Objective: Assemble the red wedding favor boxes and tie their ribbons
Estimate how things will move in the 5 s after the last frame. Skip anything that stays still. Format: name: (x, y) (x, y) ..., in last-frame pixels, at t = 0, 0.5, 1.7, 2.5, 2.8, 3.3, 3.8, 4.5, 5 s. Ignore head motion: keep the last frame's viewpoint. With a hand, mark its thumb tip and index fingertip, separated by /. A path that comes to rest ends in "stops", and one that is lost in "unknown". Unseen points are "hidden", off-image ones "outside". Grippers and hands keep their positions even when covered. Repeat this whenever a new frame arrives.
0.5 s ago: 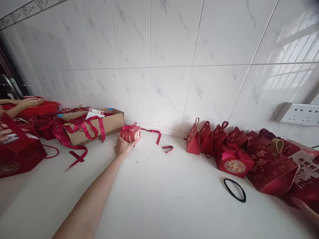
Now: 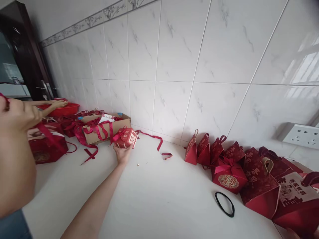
red favor box with ribbon bow and gold rope handle: (125, 138) (124, 174) (132, 195) (140, 200) (155, 215) outside outside outside outside
left hand: (132, 143)/(117, 141) (142, 181)/(126, 166) (151, 197)/(137, 172) (152, 200)/(140, 173) (167, 217)/(153, 180) (183, 190)/(188, 184) (195, 221)/(196, 206) (191, 206)/(187, 199) (188, 199)/(186, 205)

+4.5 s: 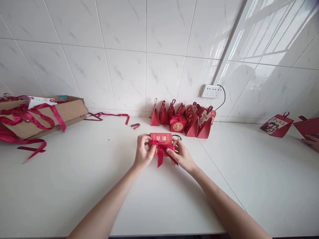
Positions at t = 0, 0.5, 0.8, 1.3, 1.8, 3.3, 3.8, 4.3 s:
left hand: (155, 143)/(152, 141) (152, 139)/(152, 144) (153, 141)/(153, 147) (155, 142)/(154, 148) (154, 140)/(153, 146) (158, 143)/(148, 133) stops
right hand: (168, 147)/(174, 150) (169, 146)/(172, 151) (172, 143)/(176, 148) (173, 141)/(177, 147) (176, 139)/(176, 144) (165, 152)/(172, 160) (153, 159)/(160, 168) (148, 163)/(151, 173)

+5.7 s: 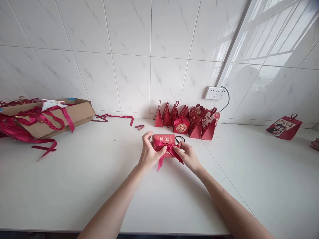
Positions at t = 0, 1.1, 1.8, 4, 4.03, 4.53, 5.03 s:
red favor box with ribbon bow and gold rope handle: (164, 145) (166, 147) (173, 143) outside outside outside outside
left hand: (165, 146)/(154, 134) (159, 140)/(158, 144) (175, 161)/(178, 158) (190, 164)/(194, 154) (200, 170)/(205, 159) unknown
right hand: (173, 145)/(177, 152) (167, 162)/(175, 134) (169, 164)/(191, 134) unknown

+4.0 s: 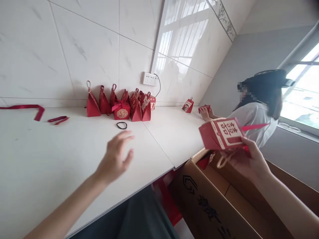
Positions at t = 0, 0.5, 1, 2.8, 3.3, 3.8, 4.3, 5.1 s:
red favor box with white couple picture and clear window: (146, 109) (146, 109) (146, 109) (146, 109) (146, 109) (145, 109) (158, 109) (109, 128)
red favor box with ribbon bow and gold rope handle: (222, 134) (207, 147) (221, 167) hidden hidden hidden hidden hidden
left hand: (132, 148)/(136, 137) (207, 238)/(208, 231) (158, 176)/(163, 177) (152, 182)/(157, 173) (114, 150)/(118, 144) (116, 151)/(121, 148) (117, 150)/(121, 146) (110, 145)/(95, 130)
right hand: (238, 135)/(230, 135) (222, 152)/(208, 149) (221, 173)/(232, 163) unknown

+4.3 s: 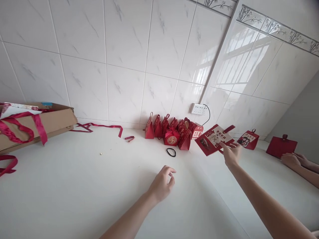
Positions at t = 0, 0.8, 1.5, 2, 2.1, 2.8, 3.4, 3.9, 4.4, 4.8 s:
red favor box with white couple picture and clear window: (213, 140) (173, 155) (174, 158) (173, 158) (173, 159) (173, 151) (206, 146) (200, 143) (198, 142) (197, 140)
left hand: (174, 178)/(177, 175) (171, 172)/(160, 153) (172, 176)/(162, 160) (171, 176)/(162, 160) (170, 175)/(161, 160) (165, 163)/(164, 161) (165, 169)/(165, 167) (167, 173)/(167, 170) (167, 174)/(168, 171) (168, 175)/(170, 172)
right hand: (219, 141)/(227, 142) (179, 156)/(176, 156) (178, 163)/(177, 160) (177, 161)/(176, 161) (176, 162)/(175, 160) (177, 157)/(174, 155) (205, 149)/(212, 148) (198, 152)/(207, 149) (197, 155)/(202, 149) (199, 157)/(201, 153)

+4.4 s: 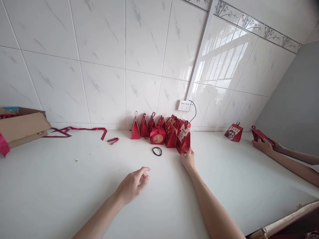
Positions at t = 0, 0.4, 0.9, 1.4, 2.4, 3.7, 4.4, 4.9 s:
red favor box with white couple picture and clear window: (183, 139) (181, 137) (181, 137) (181, 137) (181, 137) (181, 137) (181, 133) (197, 141)
left hand: (148, 175)/(150, 172) (149, 176)/(151, 173) (152, 183)/(155, 174) (153, 184)/(155, 175) stops
right hand: (183, 152)/(188, 145) (184, 154)/(187, 150) (177, 156)/(176, 155) (177, 157)/(176, 156) (177, 156)/(175, 157) (158, 161)/(157, 157) (178, 147)/(177, 139) (186, 144)/(192, 143)

